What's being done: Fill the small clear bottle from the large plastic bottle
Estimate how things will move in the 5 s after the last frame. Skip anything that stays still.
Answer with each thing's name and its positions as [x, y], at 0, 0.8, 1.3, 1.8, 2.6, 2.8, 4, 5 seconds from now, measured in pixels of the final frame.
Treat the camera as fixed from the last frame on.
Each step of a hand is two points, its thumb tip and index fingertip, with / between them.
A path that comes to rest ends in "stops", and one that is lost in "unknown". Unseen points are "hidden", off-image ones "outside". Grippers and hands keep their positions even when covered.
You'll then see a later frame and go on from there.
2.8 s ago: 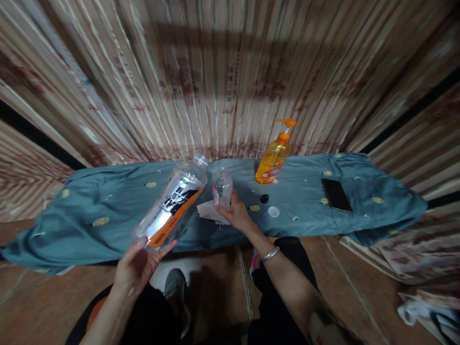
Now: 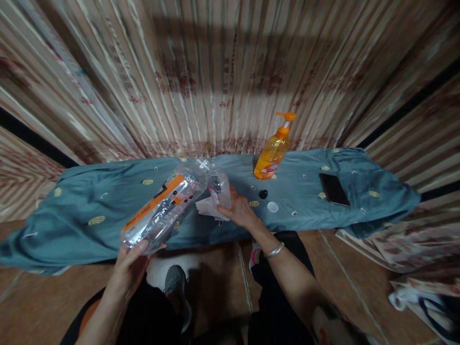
large clear plastic bottle with orange and silver label: [165, 207] [156, 208] [157, 209] [152, 209] stops
left hand: [150, 238]/[144, 216] [144, 238]/[130, 210] [145, 239]/[131, 212] [143, 237]/[118, 210] [143, 237]/[127, 209] [144, 237]/[125, 209] [142, 238]/[129, 214] [146, 236]/[128, 209]

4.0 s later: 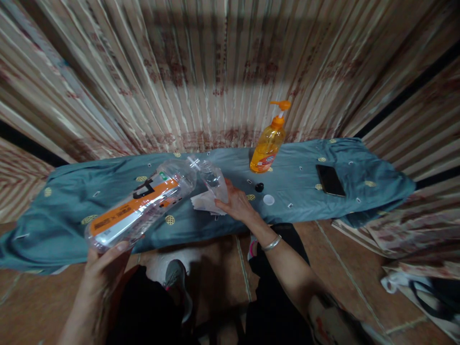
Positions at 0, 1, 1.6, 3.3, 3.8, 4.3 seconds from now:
large clear plastic bottle with orange and silver label: [142, 208] [144, 207] [147, 205] [166, 194] [172, 204] [153, 213]
left hand: [132, 236]/[119, 213] [137, 235]/[117, 208] [133, 234]/[116, 206] [142, 224]/[163, 209] [152, 225]/[175, 220] [147, 229]/[185, 236]
right hand: [216, 201]/[221, 180] [218, 200]/[222, 179] [216, 200]/[220, 179] [206, 201]/[223, 170] [167, 158]/[156, 117] [120, 146]/[113, 124]

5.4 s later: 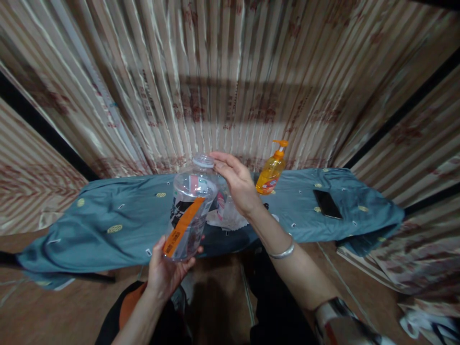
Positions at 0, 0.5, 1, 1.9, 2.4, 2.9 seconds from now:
large clear plastic bottle with orange and silver label: [190, 211] [164, 208] [178, 212] [175, 216] [173, 217] [171, 218]
small clear bottle: [226, 203] [227, 199] [224, 194] [226, 198] stops
left hand: [172, 234]/[187, 224] [152, 237]/[153, 222] [165, 237]/[163, 224] [166, 234]/[156, 218] unknown
right hand: [215, 163]/[207, 153] [219, 213]/[233, 189] [220, 210]/[225, 191] [226, 214]/[229, 195] stops

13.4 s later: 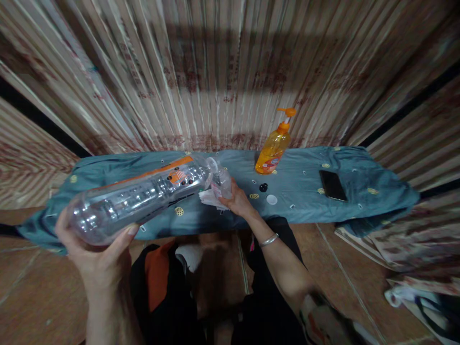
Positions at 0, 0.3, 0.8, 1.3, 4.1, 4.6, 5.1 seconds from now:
large clear plastic bottle with orange and silver label: [138, 199] [138, 200] [139, 200] [138, 200] [155, 201] [155, 199] [153, 194]
left hand: [143, 228]/[73, 202] [145, 228]/[74, 203] [145, 228]/[74, 203] [145, 229]/[75, 202] [135, 222]/[125, 220] [136, 219]/[131, 223] [138, 209]/[133, 217]

